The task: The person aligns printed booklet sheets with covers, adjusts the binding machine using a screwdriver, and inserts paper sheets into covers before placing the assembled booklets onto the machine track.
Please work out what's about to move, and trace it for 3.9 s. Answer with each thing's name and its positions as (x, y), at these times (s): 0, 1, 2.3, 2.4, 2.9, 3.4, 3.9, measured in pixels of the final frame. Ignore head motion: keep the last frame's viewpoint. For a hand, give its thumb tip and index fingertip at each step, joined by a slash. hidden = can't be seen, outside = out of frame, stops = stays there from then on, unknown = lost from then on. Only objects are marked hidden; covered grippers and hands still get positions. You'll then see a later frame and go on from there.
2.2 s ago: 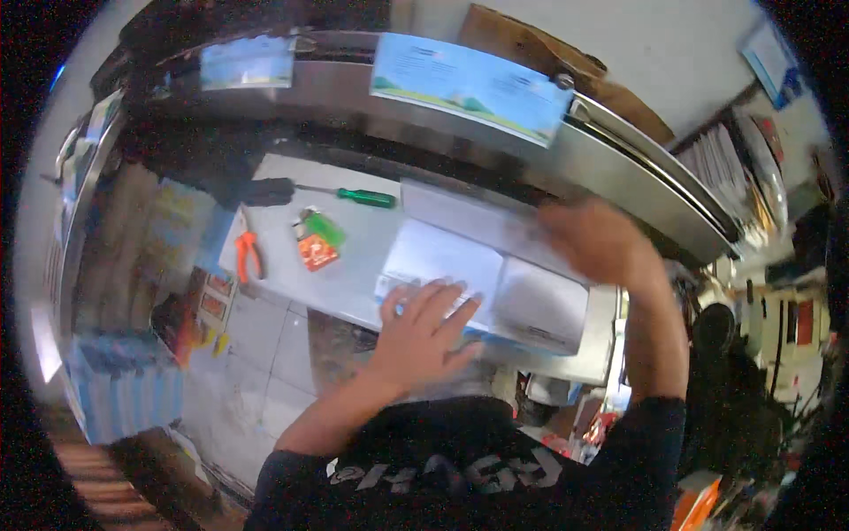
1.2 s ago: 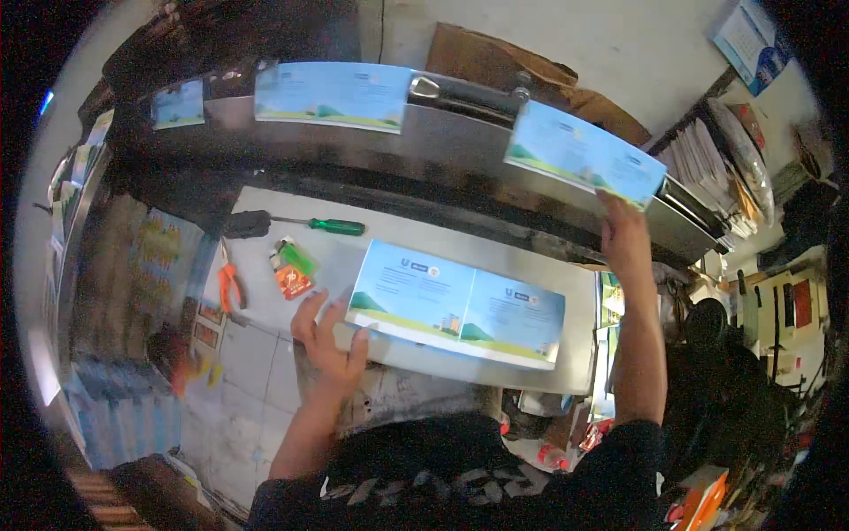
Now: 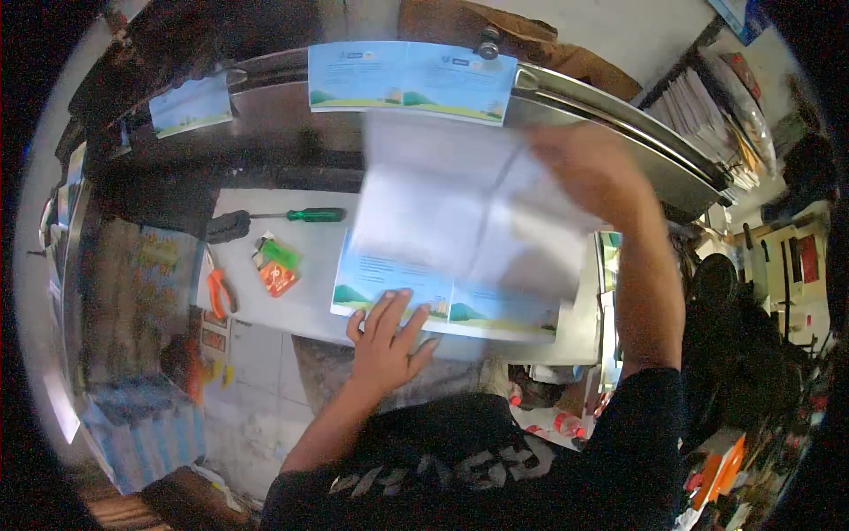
blue printed booklet: (471, 210) (164, 121) stops
blue printed booklet: hidden (440, 266) (569, 117) stops
blue printed booklet: hidden hidden (430, 276) (440, 273) (564, 102) (605, 124) (605, 124)
blue printed booklet: hidden hidden hidden hidden (436, 282) (436, 282) (412, 284)
left hand: (432, 339)/(422, 307) (314, 315)/(287, 279) (338, 309)/(307, 282) (345, 304)/(313, 275) (348, 305)/(323, 275) (351, 301)/(328, 273) (344, 308)/(321, 278)
right hand: (548, 156)/(536, 136) (487, 298)/(479, 277) (485, 304)/(480, 254) (474, 334)/(468, 280) (655, 121)/(642, 84) (601, 202)/(596, 176) (478, 310)/(469, 262)

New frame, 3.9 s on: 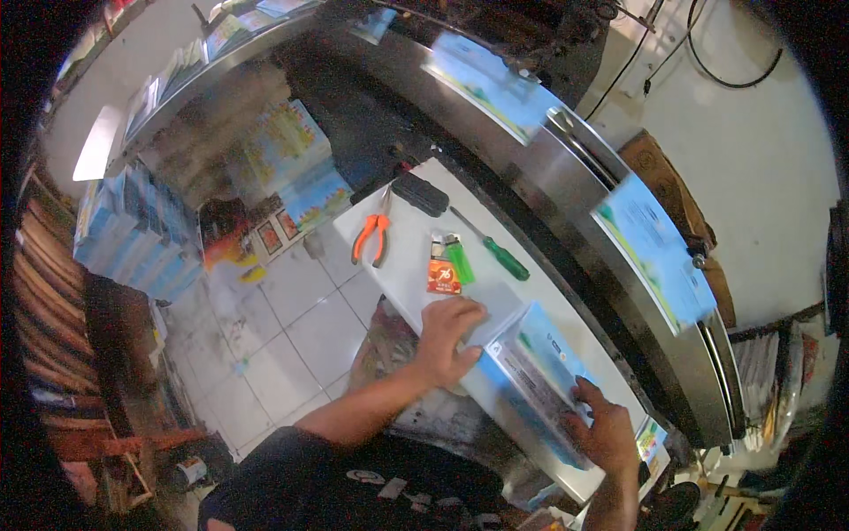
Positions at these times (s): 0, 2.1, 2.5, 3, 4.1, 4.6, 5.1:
blue printed booklet: (547, 372) (629, 215) (629, 215) (629, 215) hidden hidden hidden
blue printed booklet: hidden (555, 382) (547, 372) (548, 369) (461, 66) stops
blue printed booklet: hidden hidden hidden hidden (555, 372) (732, 317) (629, 216)
right hand: (567, 418)/(582, 382) (669, 399)/(676, 379) (550, 433)/(579, 387) (553, 428)/(572, 390) (573, 426)/(577, 403) (732, 374)/(740, 354) (535, 438)/(567, 395)

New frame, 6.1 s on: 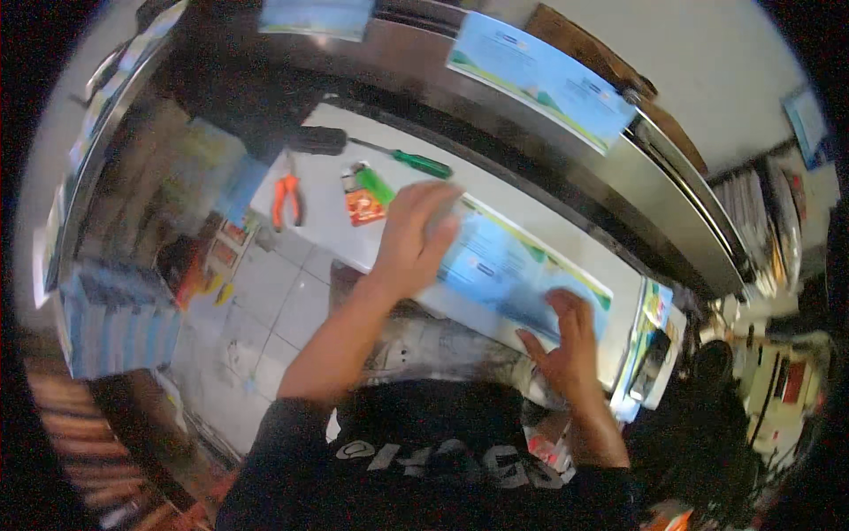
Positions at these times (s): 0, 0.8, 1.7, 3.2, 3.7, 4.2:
stack of blue booklets: (517, 272) (593, 326) (526, 257) (555, 286) stops
blue printed booklet: hidden hidden hidden (705, 161) (677, 176) (677, 176)
blue printed booklet: hidden hidden hidden (555, 285) (551, 279) (662, 189)
left hand: (447, 215)/(449, 191) (450, 259)/(459, 239) (395, 213)/(382, 205) (428, 252)/(423, 224) (425, 248)/(424, 225) (442, 251)/(436, 229)
right hand: (524, 332)/(549, 294) (542, 324)/(568, 294) (571, 315)/(616, 271) (722, 214)/(716, 182) (550, 339)/(562, 292) (743, 226)/(740, 209)

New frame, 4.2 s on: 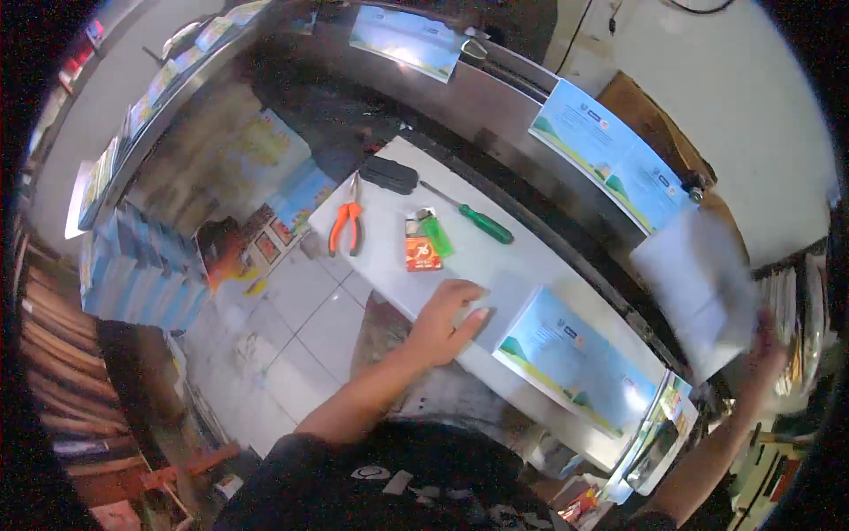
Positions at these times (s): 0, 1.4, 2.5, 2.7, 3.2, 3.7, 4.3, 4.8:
blue printed booklet: (696, 285) (487, 53) (487, 53) (487, 53) (487, 53) (487, 53) hidden hidden
blue printed booklet: (577, 358) (771, 230) (610, 167) stops
blue printed booklet: hidden (577, 358) (628, 337) (774, 242) (389, 42) stops
blue printed booklet: hidden hidden hidden (576, 358) (576, 358) (589, 354) (717, 278) (602, 158)
left hand: (482, 315)/(480, 292) (473, 313)/(471, 296) (467, 311)/(468, 297) (469, 311)/(468, 298) (465, 311)/(467, 298) (465, 309)/(467, 297) (469, 311)/(471, 296) (479, 315)/(478, 300)
right hand: (765, 325)/(765, 309) (771, 309)/(780, 277) (677, 354)/(676, 338) (764, 308)/(773, 277) (635, 358)/(654, 337) (596, 399)/(589, 376) (716, 324)/(713, 299) (564, 414)/(583, 383)

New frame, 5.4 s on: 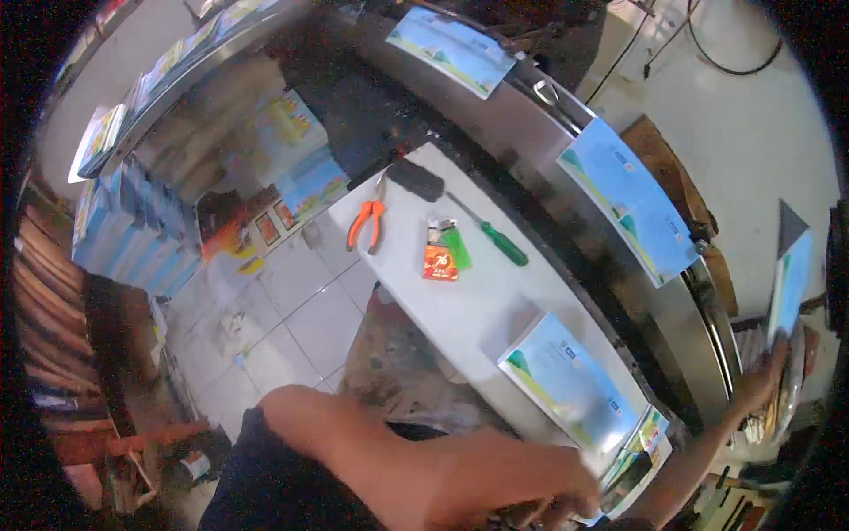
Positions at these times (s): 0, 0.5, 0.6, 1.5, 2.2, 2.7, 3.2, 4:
blue printed booklet: (789, 285) (706, 336) (706, 336) (706, 336) (706, 336) (706, 336) (706, 336) hidden
blue printed booklet: (570, 381) (570, 381) (570, 381) (714, 315) (634, 205) stops
blue printed booklet: hidden hidden hidden (568, 381) (580, 387) (737, 309) (717, 344) (717, 344)
blue printed booklet: hidden hidden hidden hidden hidden (568, 384) (565, 386) (738, 306)
left hand: outside (503, 330)/(503, 302) (498, 329)/(497, 302) (494, 329)/(495, 317) (481, 323)/(484, 314) stops
right hand: (767, 357)/(781, 335) (645, 393)/(655, 374) (574, 419)/(604, 378) (713, 362)/(718, 334) (567, 426)/(576, 396) (732, 356)/(741, 332) (553, 427)/(575, 406) (724, 353)/(724, 332)

